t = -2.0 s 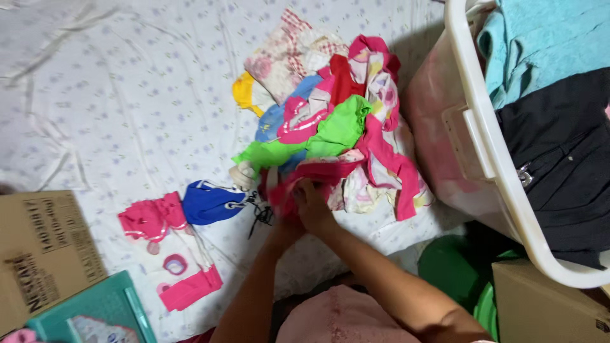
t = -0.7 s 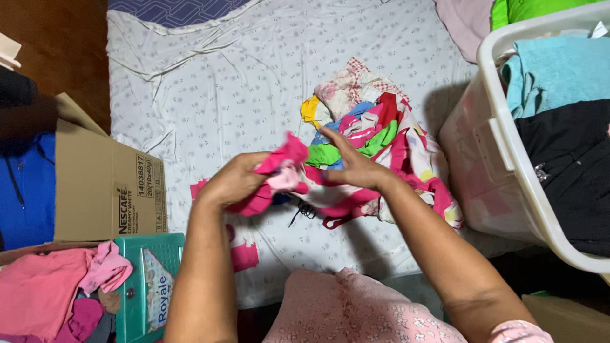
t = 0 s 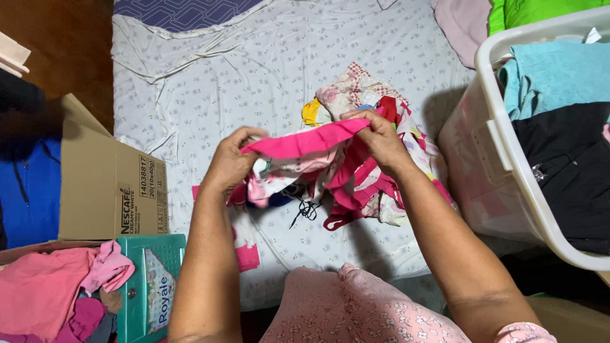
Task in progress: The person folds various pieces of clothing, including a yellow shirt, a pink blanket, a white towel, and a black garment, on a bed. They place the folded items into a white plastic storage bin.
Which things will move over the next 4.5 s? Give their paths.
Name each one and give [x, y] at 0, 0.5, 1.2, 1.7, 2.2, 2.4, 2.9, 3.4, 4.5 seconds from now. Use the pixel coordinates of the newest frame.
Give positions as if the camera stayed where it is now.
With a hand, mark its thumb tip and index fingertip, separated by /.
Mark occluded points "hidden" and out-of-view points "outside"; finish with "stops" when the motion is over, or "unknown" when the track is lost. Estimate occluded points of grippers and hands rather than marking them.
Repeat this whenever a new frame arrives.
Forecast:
pink-trimmed floral cloth: [307, 160] [314, 160] [316, 149] [361, 123] [334, 157] [248, 159] [319, 191] [376, 190] [324, 201]
left hand: [259, 153]/[264, 139] [256, 136]/[257, 122] [326, 191]/[320, 168] [358, 208]/[358, 198] [204, 163]/[210, 155] [97, 171]/[113, 159] [323, 163]/[322, 154] [345, 186]/[342, 177] [305, 167]/[308, 164]
right hand: [352, 129]/[344, 123] [362, 120]/[359, 118] [329, 116]/[305, 122] [418, 69]/[371, 64] [438, 99]/[414, 94] [396, 118]/[377, 115] [341, 176]/[343, 142] [365, 145]/[357, 147] [335, 175]/[333, 172]

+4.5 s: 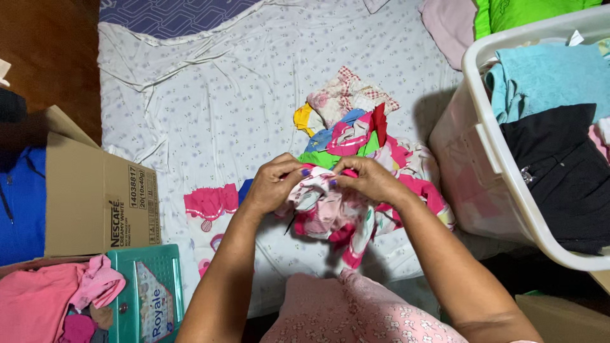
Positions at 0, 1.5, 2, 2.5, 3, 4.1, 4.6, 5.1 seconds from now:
pink-trimmed floral cloth: [324, 208] [304, 187] [320, 209] [311, 191] [298, 168] [338, 195] [329, 197] [335, 191]
left hand: [305, 174]/[308, 170] [232, 170]/[221, 159] [306, 165]/[310, 165] [291, 157]/[297, 155] [224, 108]/[224, 107] [312, 177]/[315, 167] [301, 137]/[294, 122] [325, 147]/[328, 142]
right hand: [334, 181]/[332, 178] [383, 145]/[373, 132] [348, 176]/[339, 162] [345, 185]/[344, 177] [386, 219]/[394, 202] [381, 185]/[381, 176] [370, 162]/[370, 159] [362, 153]/[359, 138]

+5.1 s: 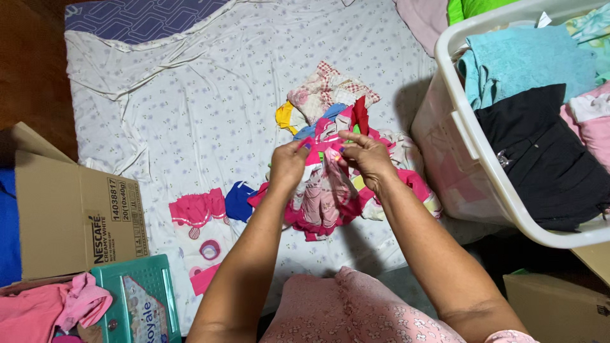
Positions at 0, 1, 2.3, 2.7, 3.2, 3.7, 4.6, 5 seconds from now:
pink-trimmed floral cloth: [320, 191] [320, 201] [283, 156] [229, 156] [243, 172] [259, 175] [301, 171] [307, 180]
left hand: [307, 147]/[309, 142] [319, 160]/[317, 160] [201, 61]/[208, 43] [77, 115]/[63, 99] [75, 148]/[70, 143] [83, 198]/[79, 190] [296, 163]/[299, 154] [303, 175]/[299, 154]
right hand: [344, 151]/[340, 136] [328, 158]/[328, 145] [360, 231]/[341, 215] [398, 184]/[398, 173] [406, 142]/[411, 126] [461, 140]/[464, 134] [308, 160]/[311, 157] [317, 170]/[311, 155]

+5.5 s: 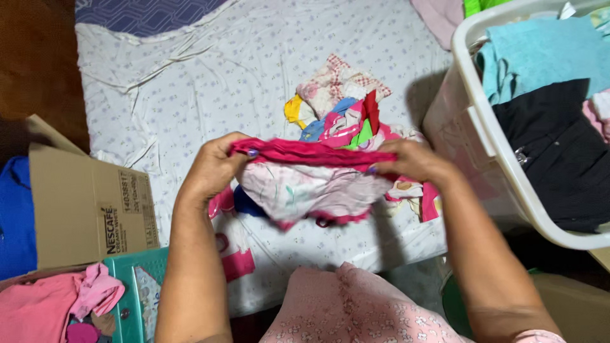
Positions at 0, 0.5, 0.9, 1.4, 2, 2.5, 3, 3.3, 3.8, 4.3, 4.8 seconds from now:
pink-trimmed floral cloth: [313, 181] [313, 176] [313, 153] [270, 196] [164, 205] [210, 241] stops
pink-trimmed polka-dot cloth: [405, 191] [405, 191] [405, 191] [405, 191] [405, 191] [405, 191] [405, 191] [376, 186] [370, 179] [348, 177] [291, 120]
left hand: [254, 155]/[261, 150] [271, 149]/[265, 146] [314, 175]/[312, 165] [278, 209]/[281, 206] [173, 206]/[175, 198] [226, 274]/[224, 274] [279, 227]/[283, 225] [297, 203]/[299, 200] [316, 216]/[314, 208] [312, 208]/[307, 197] [243, 166]/[243, 156]
right hand: [374, 171]/[371, 159] [357, 149]/[352, 154] [326, 148]/[323, 153] [282, 208]/[280, 205] [249, 212]/[238, 206] [288, 232]/[277, 228] [306, 221]/[300, 214] [362, 202]/[370, 205] [331, 190]/[333, 193] [312, 178]/[310, 181] [314, 80]/[298, 90]

